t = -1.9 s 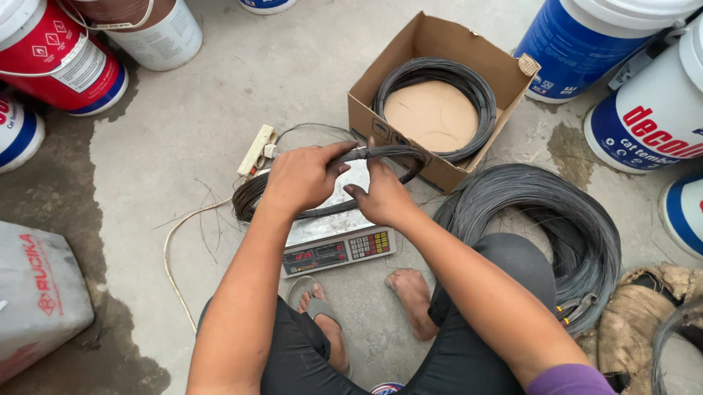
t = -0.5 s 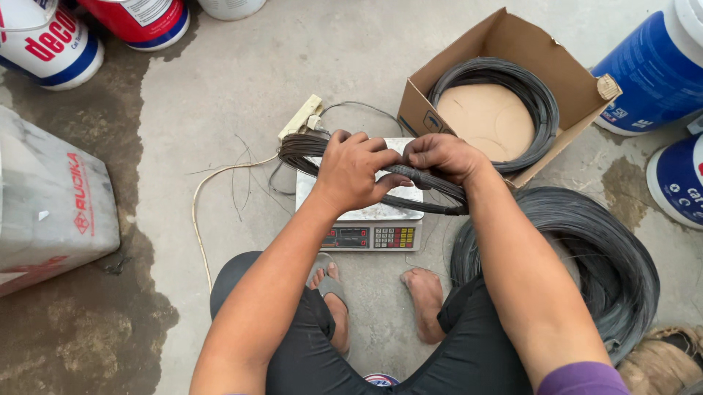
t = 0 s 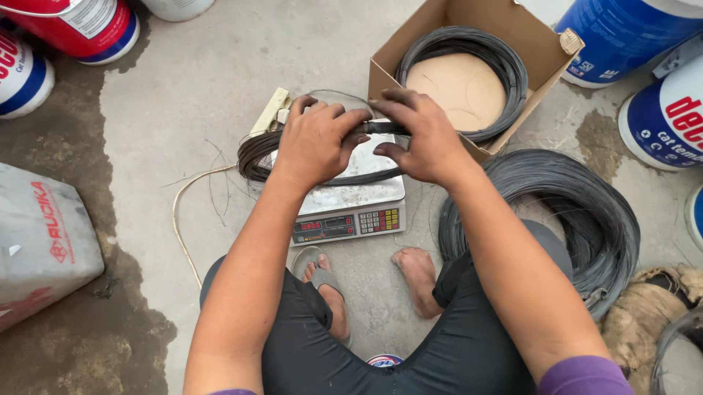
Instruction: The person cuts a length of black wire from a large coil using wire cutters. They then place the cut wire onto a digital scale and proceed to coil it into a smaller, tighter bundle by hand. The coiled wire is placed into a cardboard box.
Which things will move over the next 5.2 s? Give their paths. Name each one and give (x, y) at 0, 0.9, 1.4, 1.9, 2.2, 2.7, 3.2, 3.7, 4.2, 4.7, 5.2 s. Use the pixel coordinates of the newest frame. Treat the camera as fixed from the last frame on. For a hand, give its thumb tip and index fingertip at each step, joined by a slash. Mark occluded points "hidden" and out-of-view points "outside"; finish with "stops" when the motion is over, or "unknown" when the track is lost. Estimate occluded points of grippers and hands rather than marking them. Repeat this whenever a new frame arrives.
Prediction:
small black wire coil: (335, 154) (323, 161) (306, 160) (324, 153) (342, 143) (360, 138) (341, 139) (352, 159) (351, 153) (362, 143) (341, 136)
left hand: (365, 136)/(367, 117) (352, 148)/(355, 125) (334, 129)/(339, 118) (329, 152)/(327, 130) (298, 124)/(282, 128) (304, 130)/(290, 121) (339, 127)/(331, 117) (322, 145)/(314, 130) (326, 155)/(318, 125) (332, 138)/(326, 134) (310, 152)/(302, 107)
right hand: (373, 150)/(372, 106) (348, 144)/(346, 127) (338, 147)/(336, 119) (341, 135)/(348, 119) (373, 122)/(381, 108) (414, 117)/(422, 98) (389, 143)/(387, 73) (391, 136)/(398, 123) (411, 123)/(412, 110) (423, 124)/(432, 63) (395, 131)/(404, 102)

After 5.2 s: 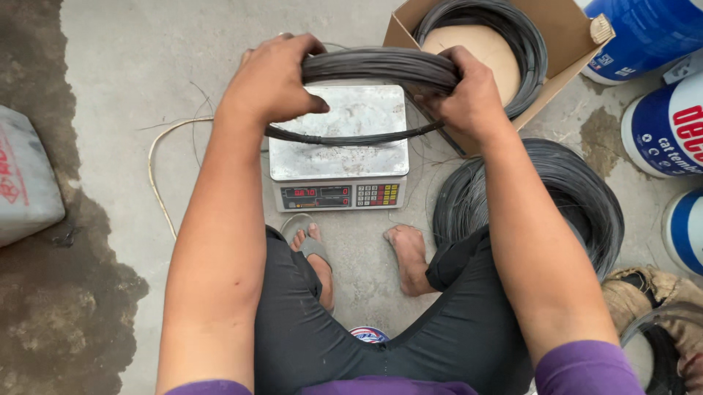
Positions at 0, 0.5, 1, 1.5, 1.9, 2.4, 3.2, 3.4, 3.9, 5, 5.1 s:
small black wire coil: (360, 97) (363, 86) (372, 85) (373, 81) (378, 81) (378, 80) (385, 111) (385, 113) (391, 101) (373, 113) (376, 115)
left hand: (325, 110)/(321, 55) (353, 67)/(340, 56) (358, 58)/(331, 74) (354, 53)/(331, 64) (355, 51)/(328, 62) (348, 53)/(321, 65) (413, 97)/(408, 68) (416, 109)/(427, 79) (396, 87)/(385, 67) (419, 104)/(405, 79) (418, 106)/(404, 82)
right hand: (421, 99)/(437, 66) (413, 64)/(438, 29) (418, 62)/(433, 67) (420, 64)/(429, 59) (436, 48)/(429, 50) (426, 50)/(419, 55) (455, 26)/(457, 29) (438, 57)/(440, 58) (384, 137)/(408, 92) (427, 82)/(423, 84) (425, 80)/(423, 76)

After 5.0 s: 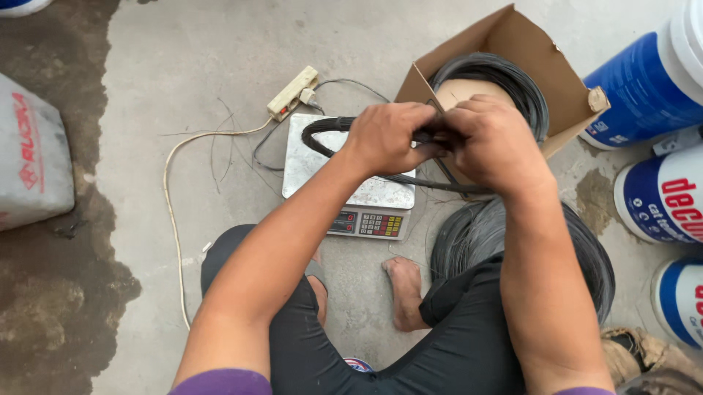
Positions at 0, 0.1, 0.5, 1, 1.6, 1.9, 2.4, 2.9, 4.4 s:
small black wire coil: (395, 154) (399, 156) (400, 155) (397, 148) (401, 151) (398, 149) (399, 147) (399, 126) (465, 141)
left hand: (439, 151)/(428, 129) (437, 153)/(428, 131) (443, 153)/(446, 129) (428, 143)/(422, 125) (422, 146)/(426, 111) (418, 140)/(417, 122) (420, 145)/(417, 123) (358, 99)/(345, 101) (430, 92)/(405, 90)
right hand: (447, 133)/(444, 134) (445, 131)/(444, 128) (438, 128)/(442, 119) (433, 135)/(437, 120) (429, 131)/(426, 118) (426, 127)/(426, 118) (423, 131)/(427, 118) (476, 125)/(543, 82) (549, 168)/(554, 176)

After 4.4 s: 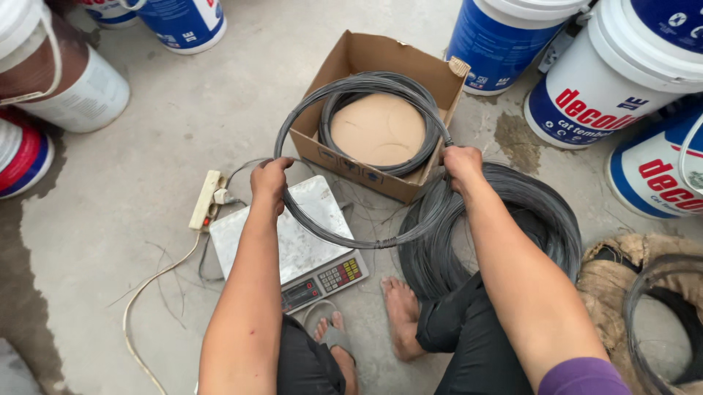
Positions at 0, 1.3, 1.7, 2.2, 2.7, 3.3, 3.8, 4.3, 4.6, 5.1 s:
small black wire coil: (364, 163) (376, 123) stops
red-handled wire cutters: hidden hidden hidden hidden (589, 382) (556, 326) (529, 323) (575, 290) (596, 299) (589, 301)
left hand: (291, 157)/(275, 163) (339, 107)/(319, 103) (353, 107)/(332, 106) (490, 168)/(456, 150) (553, 257)/(522, 226) (533, 295)/(511, 269) (495, 311)/(484, 255) (485, 281)/(432, 254) (478, 297)/(466, 289) (576, 354)/(585, 343)
right hand: (436, 155)/(448, 155) (441, 126)/(445, 113) (436, 114)/(443, 106) (537, 205)/(553, 192) (599, 281)/(612, 267) (570, 307)/(579, 306) (519, 319)/(550, 328) (568, 297)/(570, 287) (588, 308)/(592, 305) (577, 314)/(593, 310)

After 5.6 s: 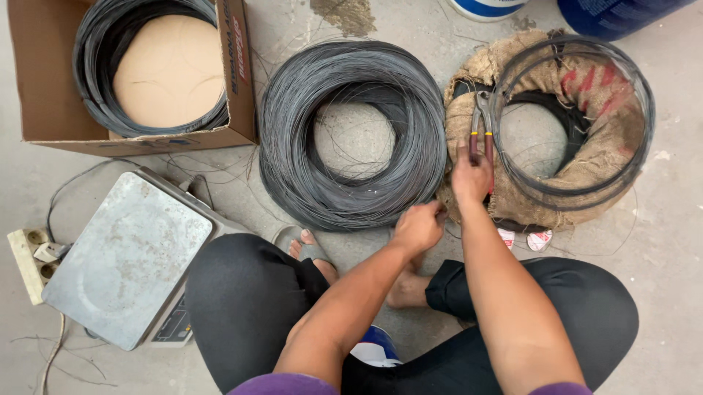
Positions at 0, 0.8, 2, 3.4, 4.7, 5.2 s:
short thin piece of black wire: hidden hidden hidden (352, 88) outside outside
left hand: (446, 217)/(443, 215) (378, 221)/(374, 208) (321, 224)/(319, 224) (308, 157)/(331, 170) outside outside
right hand: (459, 146)/(462, 156) (450, 141)/(449, 137) (422, 122)/(418, 122) (352, 27)/(305, 62) outside outside

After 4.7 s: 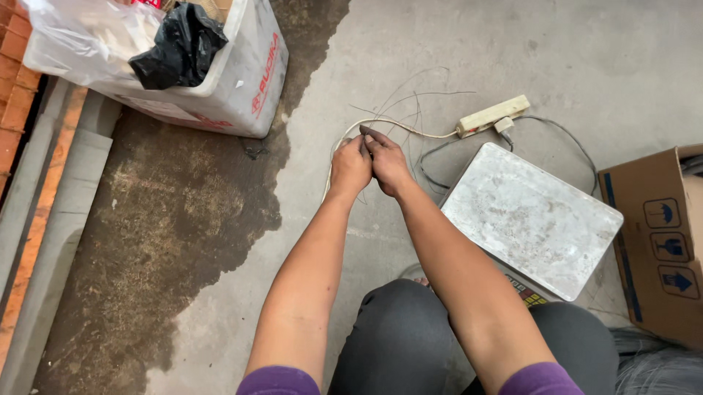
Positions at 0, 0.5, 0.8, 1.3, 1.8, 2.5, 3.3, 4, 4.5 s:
short thin piece of black wire: (368, 129) (385, 147) (351, 146) (367, 167) hidden hidden hidden hidden hidden
left hand: (364, 142)/(368, 142) (378, 172)/(352, 147) (350, 161)/(332, 145) (342, 173)/(329, 164) (401, 136)/(390, 135) (560, 177)/(538, 158) outside outside/(651, 386) (627, 378)/(611, 359)
right hand: (365, 135)/(366, 129) (379, 153)/(389, 153) (350, 151)/(351, 150) (376, 170)/(380, 170) (387, 173)/(378, 174) (574, 194)/(572, 198) outside outside outside

